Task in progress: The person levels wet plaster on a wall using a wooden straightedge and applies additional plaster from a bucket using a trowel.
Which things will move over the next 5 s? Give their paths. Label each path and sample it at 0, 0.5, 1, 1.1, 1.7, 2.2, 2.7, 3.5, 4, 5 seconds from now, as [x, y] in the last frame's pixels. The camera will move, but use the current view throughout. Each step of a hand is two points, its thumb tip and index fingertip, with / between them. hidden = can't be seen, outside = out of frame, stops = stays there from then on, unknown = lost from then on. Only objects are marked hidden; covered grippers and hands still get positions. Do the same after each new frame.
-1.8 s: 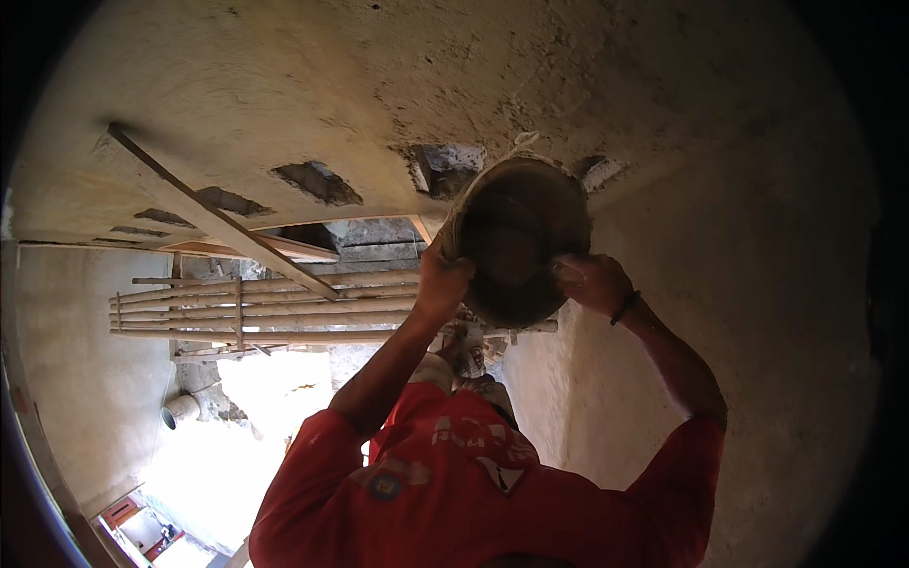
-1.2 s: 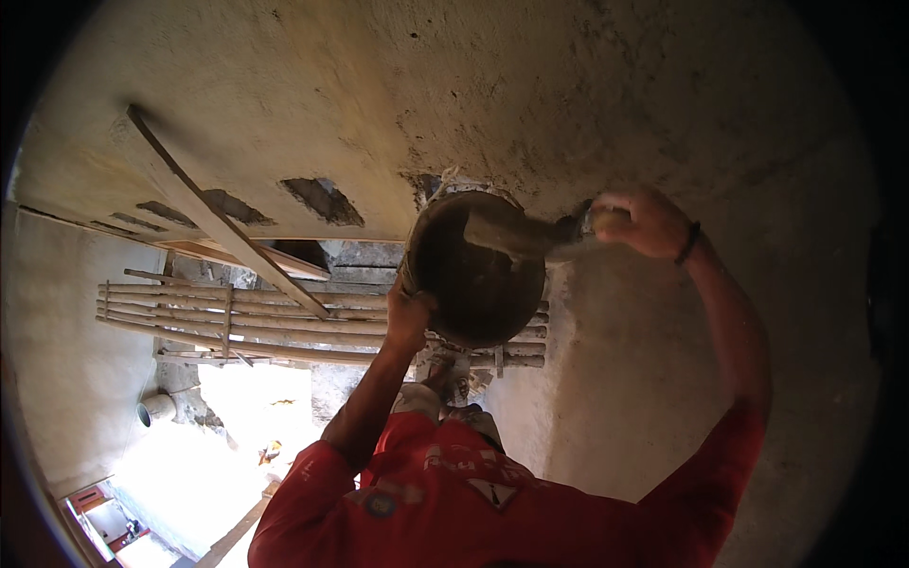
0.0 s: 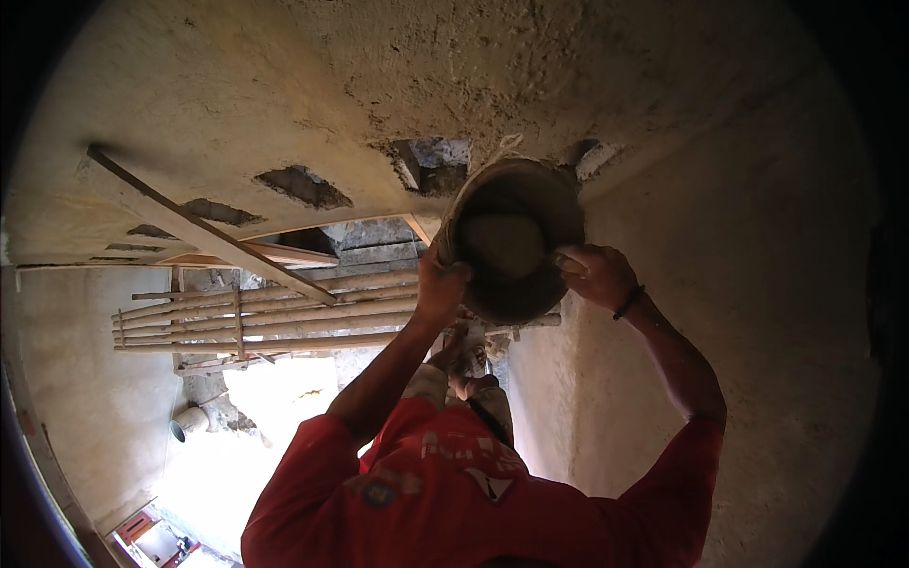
plaster bucket with rope handle: [511, 241] [464, 247] [480, 248] [487, 247] [509, 240] [486, 228] [504, 233] [543, 224] [519, 220] [554, 220]
trowel with wooden handle: [534, 254] [540, 253] [580, 221] [571, 236] [531, 262] [580, 246] [640, 184] [562, 257] [632, 186] [568, 246]
left hand: [467, 269]/[465, 233] [434, 279]/[427, 250] [448, 280]/[442, 247] [460, 276]/[453, 240] [470, 269]/[467, 236] [450, 259]/[443, 225] [467, 262]/[464, 225] [492, 246]/[493, 211] [466, 247]/[465, 206] [499, 240]/[502, 187]
right hand: [568, 275]/[561, 250] [595, 241]/[585, 216] [624, 235]/[615, 210] [601, 250]/[593, 235] [554, 278]/[549, 259] [637, 241]/[626, 210] [689, 220]/[690, 189] [595, 286]/[592, 260] [708, 185]/[699, 152] [589, 267]/[585, 246]

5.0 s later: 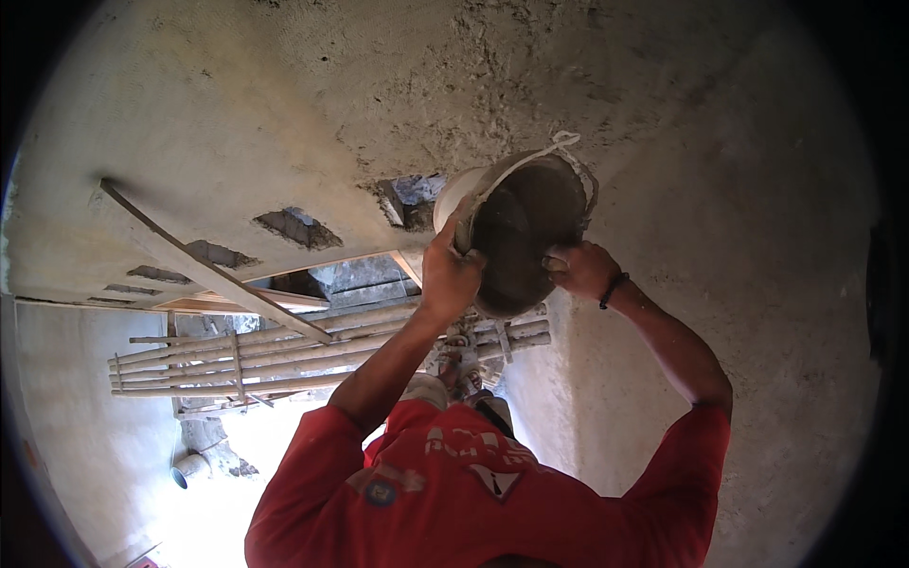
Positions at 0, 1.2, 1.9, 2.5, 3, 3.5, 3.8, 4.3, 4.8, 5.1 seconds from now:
plaster bucket with rope handle: [518, 233] [465, 217] [480, 224] [425, 228] [453, 222] [499, 212] [454, 193] [378, 217] [397, 205] [435, 200]
trowel with wooden handle: [537, 257] [576, 170] [497, 257] [557, 53] [568, 189] [518, 242] [490, 224] [479, 62] [523, 146] [498, 167]
left hand: [474, 255]/[472, 211] [420, 255]/[415, 212] [432, 257]/[420, 217] [382, 274]/[373, 240] [415, 258]/[405, 223] [447, 244]/[433, 191] [397, 245]/[386, 195] [340, 279]/[321, 232] [354, 259]/[335, 211] [383, 240]/[350, 174]
right hand: [558, 272]/[552, 254] [640, 177]/[630, 149] [528, 268]/[520, 246] [616, 45]/[610, 24] [618, 202]/[610, 175] [540, 255]/[535, 233] [546, 239]/[535, 209] [585, 15]/outside [608, 136]/[577, 104] [535, 181]/[522, 170]

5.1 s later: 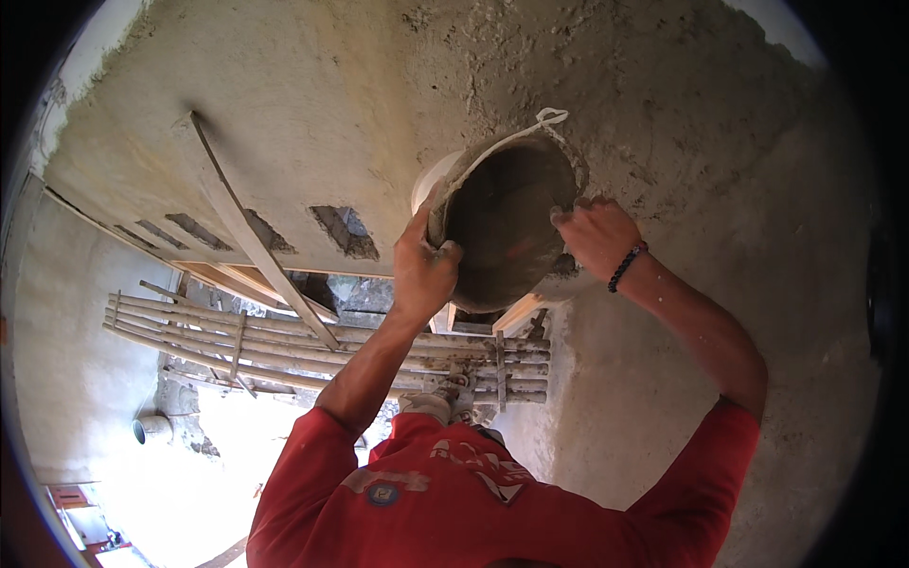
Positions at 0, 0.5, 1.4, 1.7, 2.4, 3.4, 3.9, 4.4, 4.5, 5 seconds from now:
plaster bucket with rope handle: [503, 224] [480, 214] [412, 217] [454, 208] [400, 207] [446, 211] [460, 208] [383, 208] [377, 210] [404, 219]
trowel with wooden handle: [551, 214] [503, 237] [523, 145] [513, 195] [479, 189] [524, 191] [487, 248] [495, 88] [493, 34] [554, 74]
left hand: [453, 244]/[444, 185] [419, 246]/[413, 197] [367, 259]/[358, 217] [407, 240]/[394, 188] [351, 258]/[340, 216] [400, 246]/[385, 196] [411, 241]/[401, 194] [334, 264]/[320, 218] [336, 266]/[320, 218] [359, 267]/[350, 225]
right hand: [578, 232]/[569, 222] [554, 255]/[545, 225] [589, 146]/[581, 118] [540, 210]/[537, 201] [551, 192]/[541, 157] [548, 207]/[547, 197] [517, 258]/[513, 233] [606, 80]/[569, 41] [582, 13]/[559, 3] [617, 76]/[595, 43]

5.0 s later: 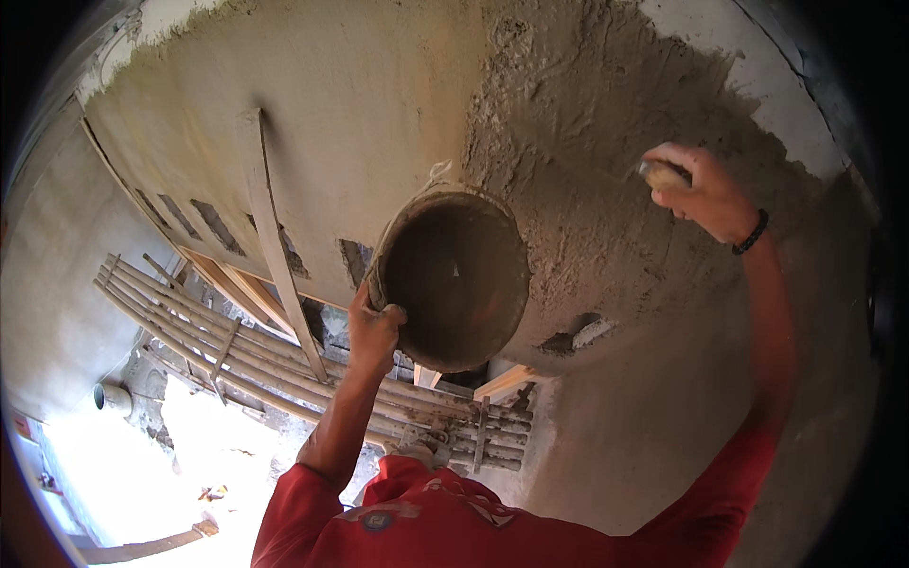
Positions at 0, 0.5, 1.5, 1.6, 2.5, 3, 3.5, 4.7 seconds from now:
plaster bucket with rope handle: [450, 278] [510, 275] [467, 258] [465, 259] [543, 311] [574, 324] [536, 303] [539, 339]
trowel with wooden handle: [611, 182] [556, 267] [610, 227] [630, 202] [600, 306] [564, 359] [601, 331] [593, 382]
left hand: [401, 312]/[398, 271] [466, 297]/[463, 238] [402, 296]/[401, 243] [403, 296]/[403, 244] [499, 326]/[506, 277] [533, 332]/[552, 277] [481, 322]/[487, 285] [495, 357]/[501, 327]
right hand: [661, 194]/[648, 161] [574, 290]/[573, 283] [679, 237]/[666, 204] [687, 209]/[675, 181] [612, 331]/[611, 324] [570, 377]/[574, 353] [645, 363]/[648, 329] [625, 408]/[616, 390]

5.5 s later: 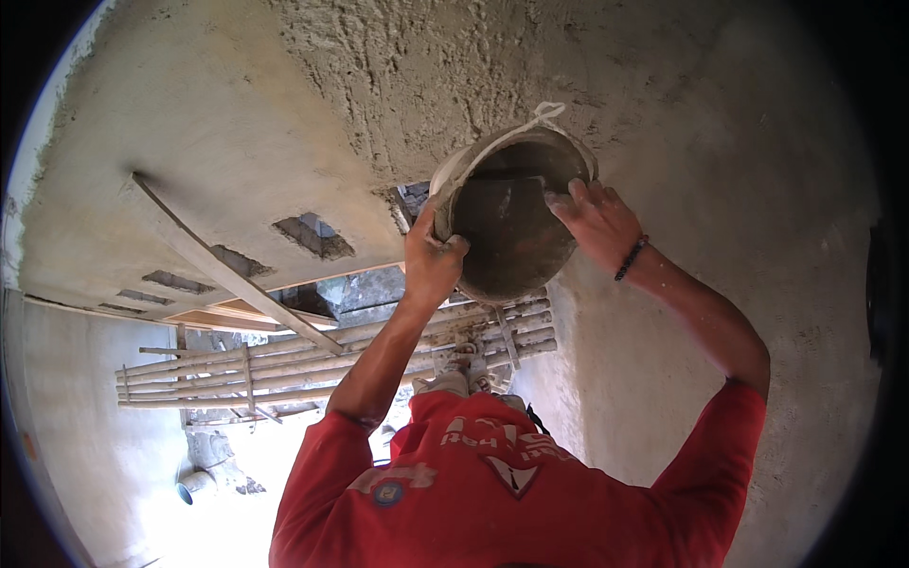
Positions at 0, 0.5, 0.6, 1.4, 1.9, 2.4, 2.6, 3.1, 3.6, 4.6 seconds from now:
plaster bucket with rope handle: [511, 214] [516, 201] [525, 192] [527, 201] [539, 194] [507, 182] [476, 188] [434, 235] [473, 226] [514, 207]
trowel with wooden handle: [537, 185] [576, 183] [557, 196] [569, 222] [571, 208] [526, 235] [555, 202] [667, 8] [545, 253] [540, 181]
left hand: [461, 240]/[457, 195] [481, 241]/[466, 183] [491, 240]/[475, 182] [494, 250]/[470, 197] [497, 236]/[487, 177] [462, 220]/[447, 178] [429, 228]/[421, 197] [394, 276]/[384, 249] [436, 274]/[423, 246] [459, 235]/[451, 190]
right hand: [578, 223]/[563, 206] [592, 222]/[584, 192] [576, 229]/[570, 199] [606, 257]/[593, 233] [593, 225]/[583, 208] [575, 257]/[561, 227] [617, 235]/[602, 194] [685, 36]/[674, 11] [589, 280]/[577, 259] [578, 225]/[562, 203]

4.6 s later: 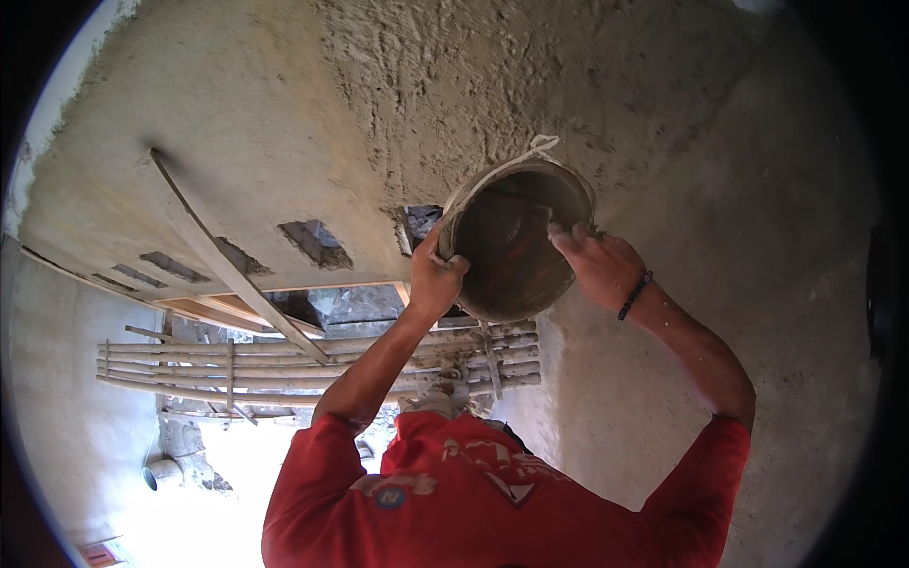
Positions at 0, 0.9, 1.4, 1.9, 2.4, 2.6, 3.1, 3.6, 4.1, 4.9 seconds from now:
plaster bucket with rope handle: [517, 239] [509, 242] [514, 237] [540, 240] [539, 235] [534, 240] [543, 223] [522, 221] [404, 265] [380, 296]
trowel with wooden handle: [544, 216] [550, 222] [599, 240] [602, 241] [560, 262] [553, 268] [582, 237] [518, 265] [519, 255] [507, 233]
left hand: [461, 259]/[460, 215] [479, 264]/[469, 228] [481, 268]/[464, 229] [505, 276]/[485, 229] [510, 277]/[497, 226] [502, 280]/[492, 231] [504, 268]/[500, 216] [477, 257]/[463, 206] [375, 309]/[359, 282] [361, 345]/[345, 325]
right hand: [576, 261]/[562, 239] [575, 262]/[560, 231] [618, 292]/[605, 265] [611, 290]/[603, 264] [568, 293]/[564, 264] [579, 297]/[571, 273] [600, 258]/[593, 236] [543, 289]/[535, 267] [583, 282]/[573, 239] [560, 254]/[548, 227]

